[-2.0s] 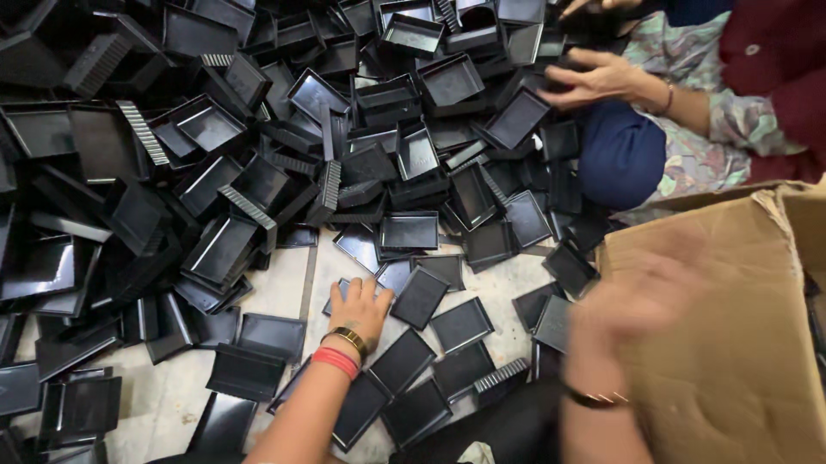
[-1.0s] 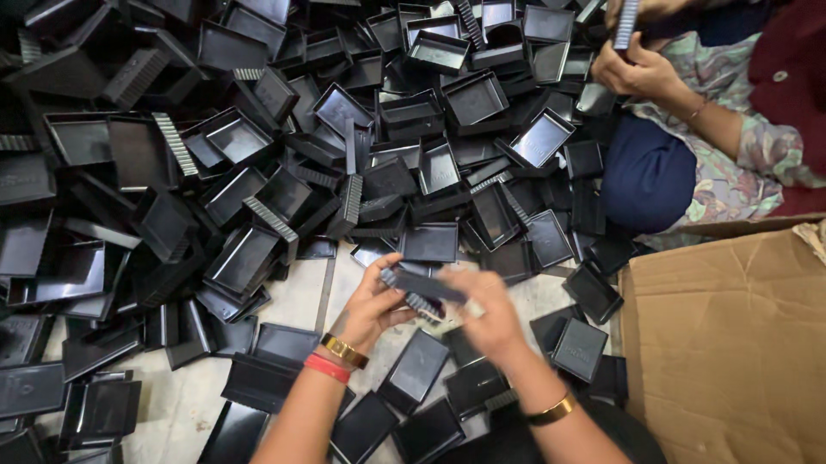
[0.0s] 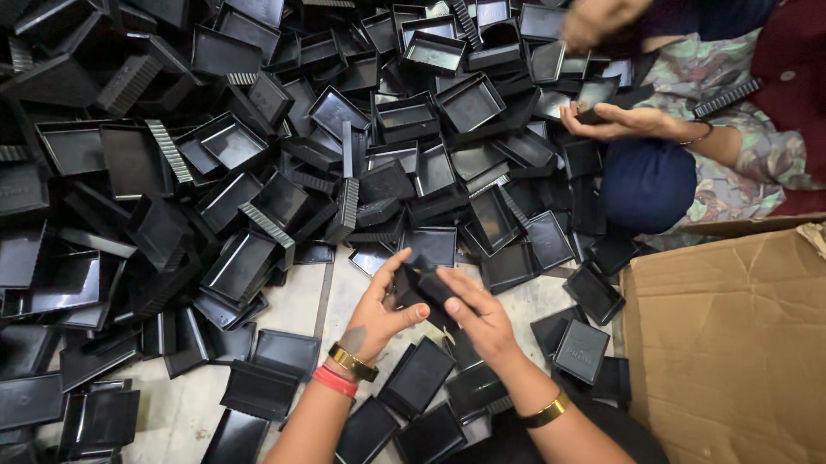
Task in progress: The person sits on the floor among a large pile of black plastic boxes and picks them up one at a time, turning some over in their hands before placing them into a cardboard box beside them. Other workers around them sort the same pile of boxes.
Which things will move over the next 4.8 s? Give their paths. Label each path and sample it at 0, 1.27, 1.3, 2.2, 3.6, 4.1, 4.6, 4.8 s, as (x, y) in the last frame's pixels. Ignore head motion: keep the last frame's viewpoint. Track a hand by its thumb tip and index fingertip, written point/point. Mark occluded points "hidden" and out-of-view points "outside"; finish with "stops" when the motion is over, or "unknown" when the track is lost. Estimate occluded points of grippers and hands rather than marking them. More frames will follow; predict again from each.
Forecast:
black plastic box half: hidden (426, 298) (423, 299) (420, 313) (369, 313) (433, 292) (428, 295) (437, 299)
black ribbed plastic box half: (508, 267) (508, 267) (508, 267) (514, 294) (521, 274) (445, 293) (445, 300) (449, 300)
left hand: (431, 308)/(410, 244) (410, 323)/(427, 309) (410, 320)/(422, 312) (433, 321)/(418, 313) (385, 311)/(383, 259) (443, 296)/(418, 267) (440, 294)/(419, 267) (447, 301)/(427, 272)
right hand: (441, 294)/(431, 260) (550, 274)/(552, 252) (518, 269)/(514, 247) (471, 268)/(540, 224) (499, 274)/(514, 247) (450, 302)/(440, 266) (439, 321)/(437, 269) (434, 325)/(434, 266)

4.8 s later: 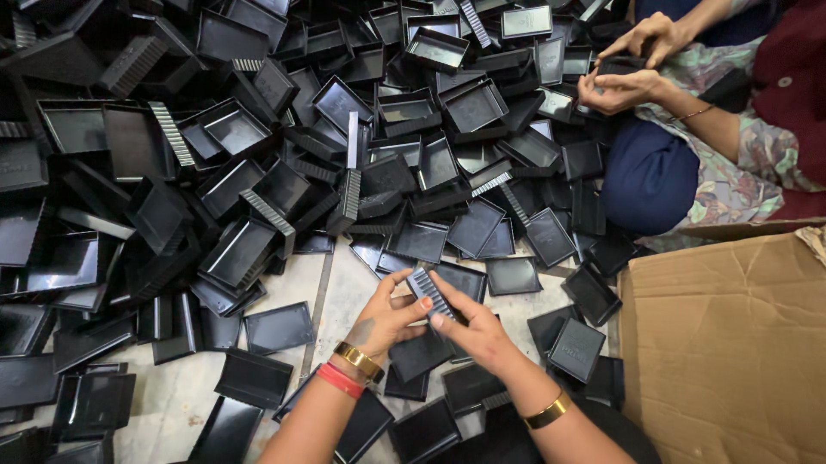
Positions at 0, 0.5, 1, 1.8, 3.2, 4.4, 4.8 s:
black ribbed plastic box half: (436, 296) (435, 315) hidden hidden hidden hidden hidden
black plastic box half: hidden hidden (405, 297) (431, 299) hidden hidden hidden
black plastic box half: (512, 276) (512, 276) (512, 276) (449, 297) hidden hidden hidden
black ribbed plastic box half: hidden hidden hidden hidden hidden (392, 294) (414, 291)
black plastic box half: hidden hidden hidden hidden hidden (491, 281) (471, 282)
left hand: (433, 296)/(416, 267) (418, 276)/(401, 260) (421, 319)/(406, 257) (416, 268)/(437, 252) (387, 295)/(396, 280) (380, 292)/(374, 233) (432, 294)/(406, 235)
right hand: (418, 320)/(422, 261) (440, 302)/(437, 290) (536, 266)/(530, 258) (430, 293)/(454, 243) (580, 259)/(583, 244) (464, 283)/(498, 240) (477, 280)/(465, 250)

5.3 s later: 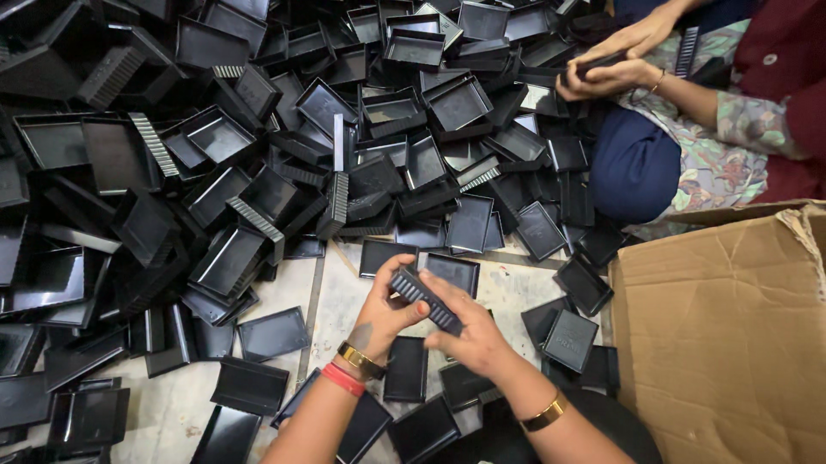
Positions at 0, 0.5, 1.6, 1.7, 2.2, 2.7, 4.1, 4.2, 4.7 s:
black ribbed plastic box half: (423, 303) (509, 249) hidden hidden hidden hidden hidden hidden hidden
black plastic box half: (431, 295) (511, 245) hidden hidden hidden hidden hidden hidden hidden
black ribbed plastic box half: (407, 370) (407, 370) (371, 323) (373, 320) (398, 288) (422, 294) (759, 300) hidden hidden
black plastic box half: hidden hidden (531, 241) (530, 243) (463, 265) (425, 285) (760, 292) hidden hidden
left hand: (435, 301)/(416, 247) (404, 261)/(410, 253) (381, 315)/(405, 278) (389, 308)/(406, 278) (411, 270)/(398, 229) (415, 280)/(406, 258) (399, 276)/(391, 245) (379, 279)/(381, 256) (377, 268)/(372, 238)
right hand: (410, 323)/(410, 263) (526, 260)/(527, 267) (497, 221)/(518, 202) (486, 235)/(523, 199) (470, 242)/(458, 215) (414, 311)/(426, 245) (653, 237)/(656, 239) (666, 246)/(662, 252) (529, 310)/(568, 306)

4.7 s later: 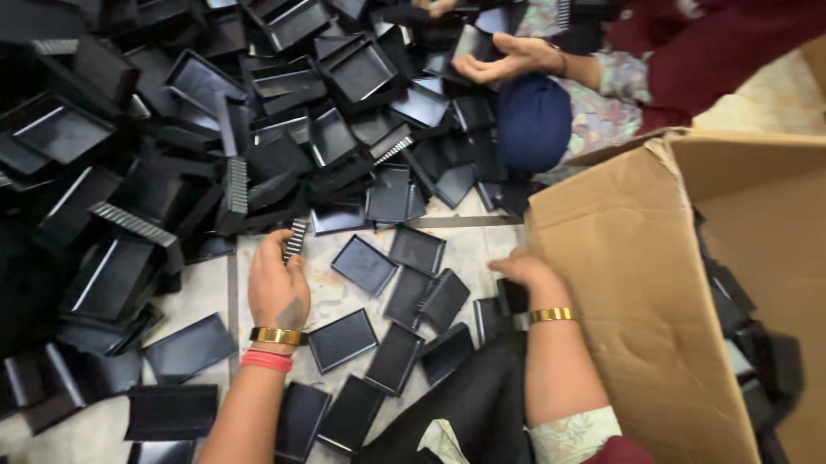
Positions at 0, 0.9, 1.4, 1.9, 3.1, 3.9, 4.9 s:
black ribbed plastic box half: (294, 241) (278, 278) (295, 251) (340, 238) hidden hidden hidden
black plastic box half: (514, 295) (422, 329) (441, 225) (358, 241) hidden hidden hidden
black plastic box half: hidden hidden hidden hidden (311, 245) (346, 214) (378, 242)
black ribbed plastic box half: hidden hidden hidden hidden hidden (467, 189) (395, 219)
left hand: (300, 245)/(289, 214) (292, 246)/(257, 223) (331, 249)/(288, 212) (355, 243)/(329, 195) (332, 255)/(331, 237) (356, 226)/(352, 211) (380, 240)/(349, 216)
right hand: (459, 260)/(494, 251) (380, 304)/(398, 281) (416, 216)/(446, 183) (367, 247)/(356, 220) (639, 194)/(627, 181) (443, 180)/(453, 157) (394, 213)/(378, 193)

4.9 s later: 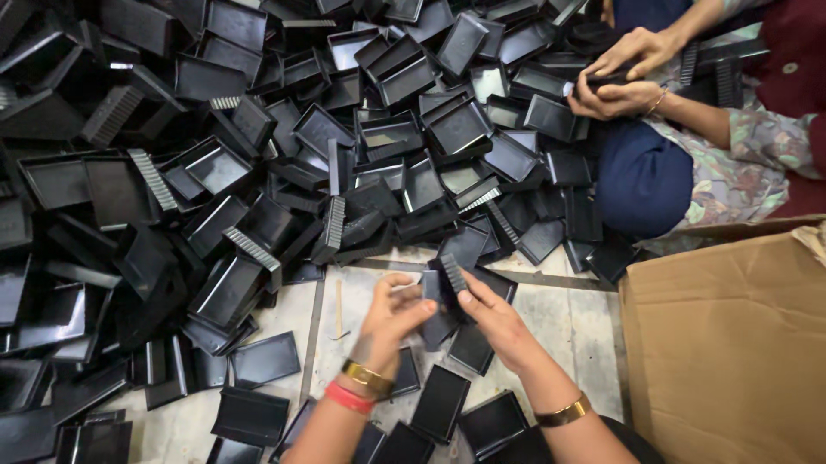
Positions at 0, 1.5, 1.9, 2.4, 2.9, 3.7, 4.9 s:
black plastic box half: hidden (441, 296) (479, 301) (495, 291) (497, 287) hidden hidden
black plastic box half: hidden hidden hidden hidden hidden (511, 302) (771, 279)
left hand: (435, 302)/(410, 272) (396, 304)/(390, 285) (439, 265)/(454, 237) (440, 219)/(464, 168) (443, 229)/(449, 215) (422, 335)/(401, 290) (406, 304)/(371, 258)
right hand: (451, 279)/(440, 253) (459, 307)/(468, 300) (481, 306)/(485, 291) (491, 318)/(484, 280) (496, 299)/(486, 278) (466, 318)/(508, 256) (660, 298)/(688, 268)

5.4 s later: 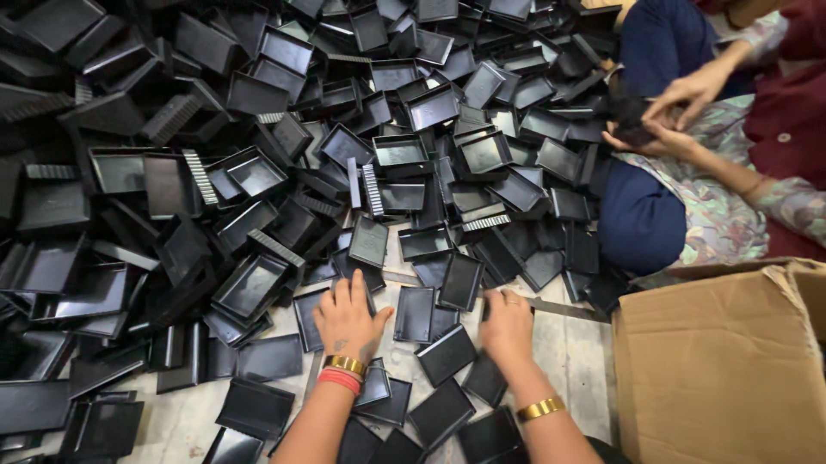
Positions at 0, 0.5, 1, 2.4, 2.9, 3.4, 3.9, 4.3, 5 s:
black ribbed plastic box half: (323, 316) (382, 298) (426, 311) (422, 307) (430, 315) hidden hidden hidden hidden
black plastic box half: hidden (421, 305) (446, 304) (432, 306) (437, 317) hidden hidden hidden hidden
left hand: (393, 306)/(360, 259) (406, 303)/(369, 255) (432, 311)/(423, 274) (429, 302)/(415, 269) (406, 274)/(396, 262) (404, 305)/(394, 260) (376, 294)/(350, 264) (380, 268)/(366, 259) (389, 305)/(404, 285)
right hand: (477, 303)/(477, 280) (433, 296)/(442, 298) (452, 302)/(432, 296) (429, 330)/(427, 284) (440, 313)/(434, 312) (519, 314)/(547, 274) (456, 295)/(456, 275) (454, 297)/(462, 268) (477, 282)/(470, 263)

